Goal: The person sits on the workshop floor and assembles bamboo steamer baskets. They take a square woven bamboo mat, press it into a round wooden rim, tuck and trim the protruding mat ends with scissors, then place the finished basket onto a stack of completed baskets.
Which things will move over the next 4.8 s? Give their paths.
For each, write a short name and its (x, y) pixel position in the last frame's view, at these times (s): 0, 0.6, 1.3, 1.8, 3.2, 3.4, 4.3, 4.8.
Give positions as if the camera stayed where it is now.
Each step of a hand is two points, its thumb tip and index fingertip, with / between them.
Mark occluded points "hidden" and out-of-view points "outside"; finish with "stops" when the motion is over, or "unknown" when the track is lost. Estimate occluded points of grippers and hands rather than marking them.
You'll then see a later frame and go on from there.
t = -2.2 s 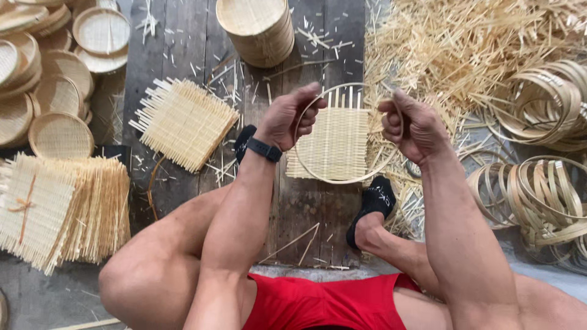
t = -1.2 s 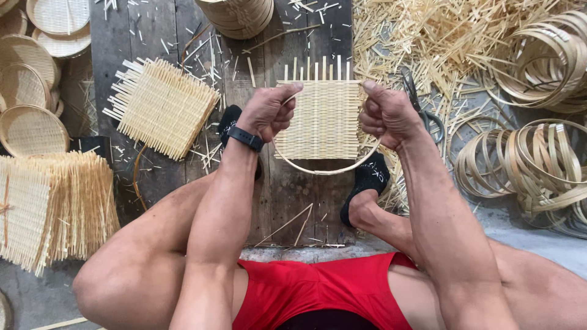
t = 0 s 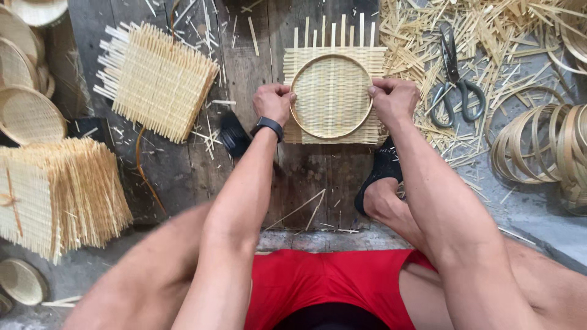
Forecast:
thin bamboo rim hoop: (331, 96) (335, 94) (343, 93) (343, 91) hidden hidden hidden hidden
square woven bamboo mat: (332, 94) (332, 94) (339, 81) (346, 78) (365, 56) (347, 95) (358, 86) (358, 90)
large metal scissors: (453, 81) (453, 81) (453, 81) (453, 81) (453, 81) (453, 81) (435, 127) (388, 106)
round dark wooden mold: hidden hidden hidden hidden (352, 77) (337, 89) (340, 95) (342, 99)
left hand: (293, 94)/(288, 89) (299, 90)/(295, 85) (336, 60)/(335, 46) (331, 61)/(333, 54) (343, 72)/(334, 55) (334, 121)/(340, 111) (361, 109)/(362, 71) (354, 125)/(344, 77)
right hand: (371, 88)/(373, 81) (372, 85)/(376, 80) (312, 141)/(314, 91) (321, 128)/(316, 91) (487, 77)/(501, 82) (497, 91)/(506, 91) (418, 128)/(434, 132) (403, 121)/(416, 112)

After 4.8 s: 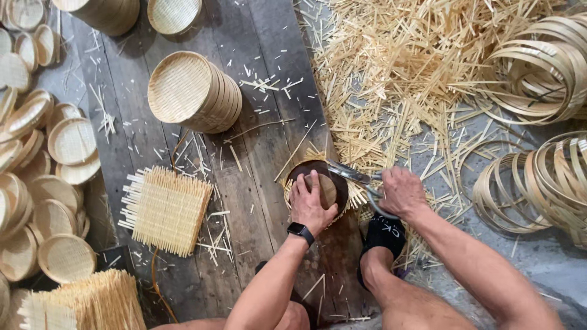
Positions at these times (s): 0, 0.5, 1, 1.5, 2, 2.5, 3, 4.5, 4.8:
left hand: (335, 208)/(314, 171) (327, 216)/(326, 176) (334, 208)/(318, 171) (337, 202)/(314, 171) (326, 213)/(330, 176) (333, 207)/(316, 171) (330, 214)/(324, 174) (340, 211)/(328, 171) (334, 217)/(334, 175)
right hand: (382, 192)/(392, 182) (385, 178)/(397, 179) (380, 181)/(395, 173) (370, 185)/(387, 169) (372, 177)/(385, 165) (386, 176)/(391, 171) (376, 183)/(389, 173) stops

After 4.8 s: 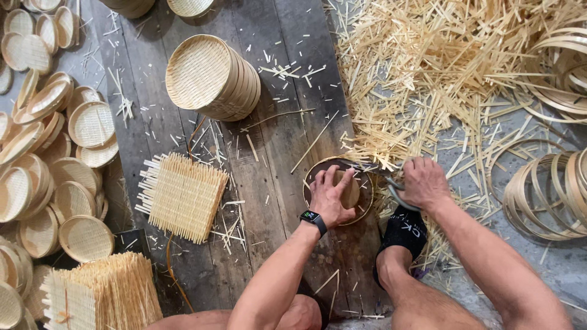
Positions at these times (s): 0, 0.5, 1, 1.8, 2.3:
large metal scissors: (383, 176) (377, 175) (375, 174) (444, 159) (444, 159)
left hand: (352, 213)/(354, 170) (355, 208)/(351, 169) (354, 207)/(355, 174) (344, 161)/(338, 158) (333, 161)/(327, 157)
right hand: (396, 179)/(411, 171) (391, 184)/(409, 167) (401, 175)/(406, 171) (369, 181)/(372, 177) (367, 189)/(376, 187)

